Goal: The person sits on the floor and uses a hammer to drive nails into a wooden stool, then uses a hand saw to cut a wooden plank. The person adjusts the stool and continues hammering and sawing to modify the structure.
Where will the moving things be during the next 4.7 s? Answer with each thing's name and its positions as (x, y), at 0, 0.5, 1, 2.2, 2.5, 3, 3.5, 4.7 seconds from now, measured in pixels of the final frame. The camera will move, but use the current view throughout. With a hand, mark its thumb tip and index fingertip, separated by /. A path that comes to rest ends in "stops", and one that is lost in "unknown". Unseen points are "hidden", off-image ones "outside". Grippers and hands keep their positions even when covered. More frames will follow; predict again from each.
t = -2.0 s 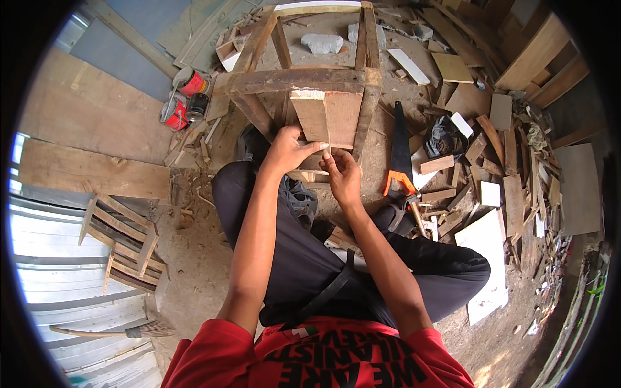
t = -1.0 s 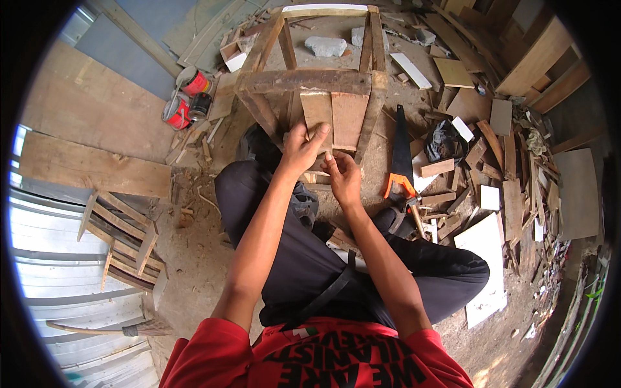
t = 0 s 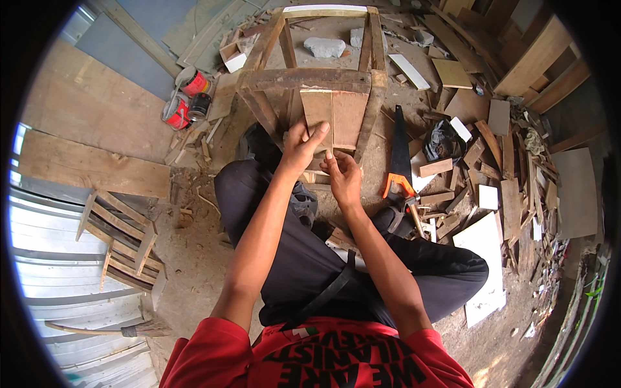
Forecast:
short wooden plank: (317, 113) (321, 117) (320, 119) (319, 118) (318, 119) (319, 118) (318, 119) (313, 127)
left hand: (326, 126)/(325, 121) (333, 152)/(324, 144) (328, 150)/(326, 143) (326, 149)/(325, 143) (325, 150)/(324, 144) (327, 149)/(325, 144) (328, 149)/(327, 143) (307, 112)/(319, 124)

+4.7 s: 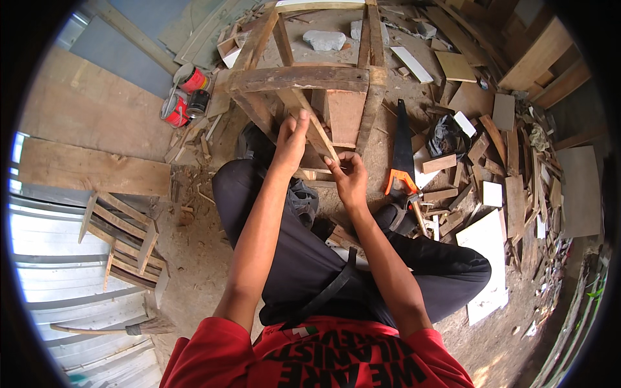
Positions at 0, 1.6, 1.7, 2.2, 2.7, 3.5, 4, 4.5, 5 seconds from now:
short wooden plank: (310, 124) (316, 126) (317, 125) (318, 121) (319, 120) (314, 114) (313, 112) (281, 116) (289, 114)
left hand: (302, 110)/(316, 121) (297, 106)/(308, 119) (296, 99)/(309, 110) (300, 99)/(308, 116) (302, 97)/(307, 117) (332, 115)/(321, 100) (333, 118)/(319, 103) (299, 116)/(283, 109) (290, 128)/(283, 140)
right hand: (328, 159)/(337, 160) (339, 176)/(345, 170) (336, 164)/(342, 160) (333, 153)/(336, 153) (331, 151)/(330, 154) (330, 149)/(329, 152) (329, 150)/(329, 152) (310, 153)/(313, 155) (308, 151)/(307, 153)

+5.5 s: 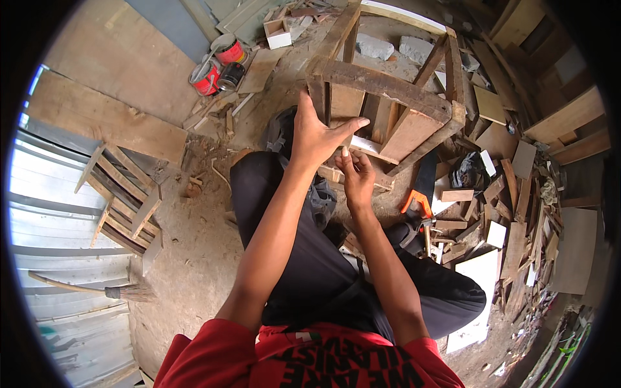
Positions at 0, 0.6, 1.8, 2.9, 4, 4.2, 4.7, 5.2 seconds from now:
wooden stool frame: (380, 89) (380, 89) (380, 89) (380, 89) (380, 89) (380, 89) (382, 93) (486, 148)
short wooden plank: (344, 110) (336, 107) (334, 107) (337, 106) (371, 204) (388, 214) (454, 189) (556, 251)
left hand: (362, 119)/(324, 86) (360, 114)/(320, 90) (360, 116)/(319, 88) (358, 115)/(322, 93) (376, 177)/(373, 166) (355, 164)/(348, 170) (270, 81)/(310, 88) (424, 128)/(437, 143)
right hand: (346, 151)/(343, 155) (341, 150)/(337, 153) (342, 157)/(343, 155) (333, 157)/(349, 148) (378, 224)/(383, 214) (413, 229)/(414, 227) (458, 221)/(447, 206) (546, 263)/(545, 242)

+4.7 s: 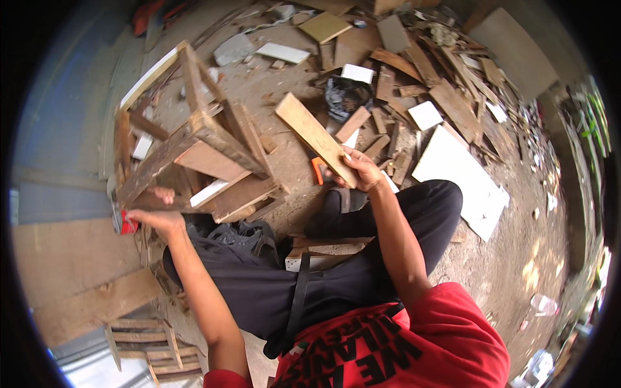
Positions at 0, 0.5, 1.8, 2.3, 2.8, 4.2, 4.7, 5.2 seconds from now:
wooden stool frame: (189, 144) (297, 86) (442, 142) (440, 117) (372, 114) (193, 143) (187, 148) (187, 148)
short wooden plank: (316, 138) (463, 82) (505, 153) (507, 121) (503, 84) (162, 158) (167, 160) (167, 161)
left hand: (125, 221)/(153, 192) (196, 159)/(243, 136) (411, 156)/(405, 147) (407, 128)/(399, 121) (292, 90)/(310, 97) (143, 150)/(138, 150) (146, 150)/(142, 146) (147, 150)/(143, 147)
right hand: (346, 158)/(329, 154) (460, 106)/(440, 87) (486, 165)/(485, 163) (487, 141)/(490, 136) (475, 114)/(474, 100) (176, 184)/(178, 152) (168, 178)/(173, 156) (170, 177)/(174, 157)

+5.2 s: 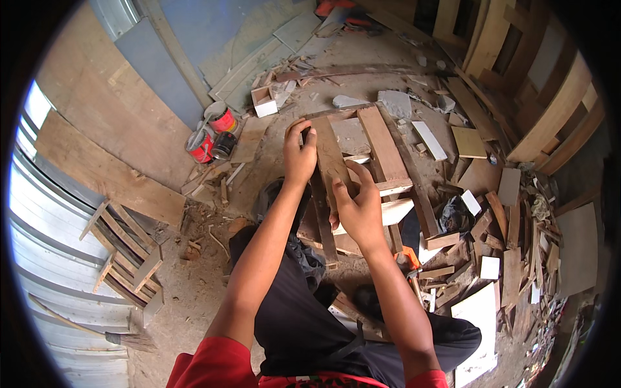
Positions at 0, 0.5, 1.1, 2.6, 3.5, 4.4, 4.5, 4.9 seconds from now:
wooden stool frame: (364, 173) (364, 173) (364, 173) (364, 178) (367, 182) (350, 181) (349, 179) (366, 186)
short wooden plank: (331, 161) (326, 151) (327, 153) (330, 164) (331, 166) (303, 158) (301, 157) (319, 168)
left hand: (313, 130)/(310, 124) (318, 132)/(309, 128) (319, 135)/(330, 140) (317, 139)/(332, 131) (319, 147)/(338, 144) (300, 139)/(305, 137) (301, 139)/(302, 138) (317, 140)/(317, 110)
right hand: (337, 183)/(345, 168) (321, 178)/(346, 167) (326, 187)/(347, 163) (340, 205)/(336, 210) (390, 249)/(383, 253) (405, 272)/(417, 272) (402, 266)/(412, 265) (386, 269)/(396, 260)

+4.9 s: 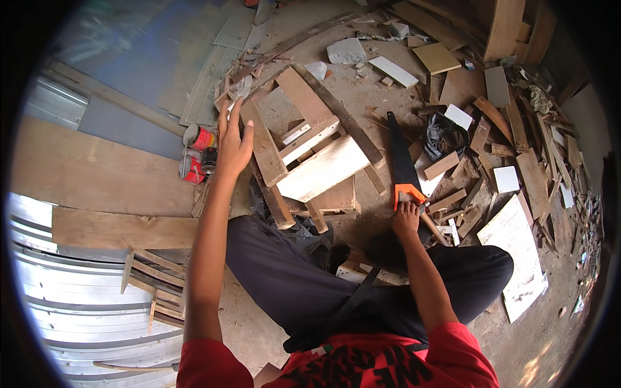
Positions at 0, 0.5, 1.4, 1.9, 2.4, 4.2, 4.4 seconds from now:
wooden stool frame: (307, 144) (307, 144) (311, 143) (294, 133) (296, 121) (289, 139) (289, 139)
short wooden plank: (264, 145) (262, 143) (266, 149) (271, 147) (283, 138) (280, 141) (283, 132)
hand saw with orange handle: (403, 167) (403, 167) (403, 167) (401, 164) (410, 169) (312, 239) (320, 231)
left hand: (250, 124)/(238, 99) (278, 176)/(289, 140) (265, 167)/(282, 153) (286, 169)/(289, 135) (308, 155)/(298, 121) (308, 131)/(293, 132) (305, 124)/(291, 123)
right hand: (396, 214)/(403, 201) (396, 217)/(405, 201) (398, 217)/(406, 201) (397, 217)/(405, 201) (413, 189)/(417, 190) (351, 291)/(363, 290) (355, 288)/(366, 288)

